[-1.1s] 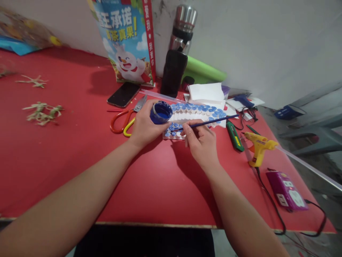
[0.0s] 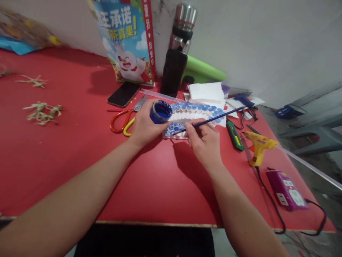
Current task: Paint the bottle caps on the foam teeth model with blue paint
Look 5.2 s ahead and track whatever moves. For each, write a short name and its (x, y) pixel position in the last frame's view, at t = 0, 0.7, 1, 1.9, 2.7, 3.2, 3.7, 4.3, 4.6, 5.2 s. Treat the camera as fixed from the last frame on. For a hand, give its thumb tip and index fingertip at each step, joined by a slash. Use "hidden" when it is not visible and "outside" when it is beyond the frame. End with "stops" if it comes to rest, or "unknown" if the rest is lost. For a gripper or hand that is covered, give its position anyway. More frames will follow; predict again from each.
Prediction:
small jar of blue paint: (161, 112) (160, 113) (160, 112) (161, 112) (160, 112) (161, 112) (161, 113) (164, 115) (171, 123) (172, 125)
long blue paintbrush: (208, 121) (207, 120) (208, 121) (204, 119) (204, 120) (209, 119) (208, 119) (243, 121) (232, 121) (222, 119)
left hand: (170, 122)/(162, 105) (169, 122)/(162, 105) (170, 122)/(162, 105) (170, 122)/(163, 105) (170, 121)/(163, 106) (170, 122)/(163, 105) (169, 121)/(163, 105) (171, 125)/(167, 107) (176, 131)/(177, 113) (175, 132)/(179, 115)
right hand: (186, 124)/(186, 129) (185, 124)/(186, 130) (185, 124)/(186, 130) (183, 123)/(182, 129) (184, 123)/(183, 128) (187, 122)/(187, 129) (188, 122)/(187, 129) (216, 111)/(214, 116) (203, 119)/(200, 124) (195, 120)/(192, 126)

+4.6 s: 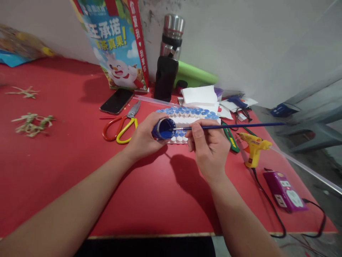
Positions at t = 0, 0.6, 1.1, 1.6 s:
long blue paintbrush: (222, 126) (213, 124) (211, 125) (216, 122)
right hand: (194, 125)/(192, 131) (186, 127)/(185, 132) (185, 127)/(184, 133) (197, 118)/(196, 128)

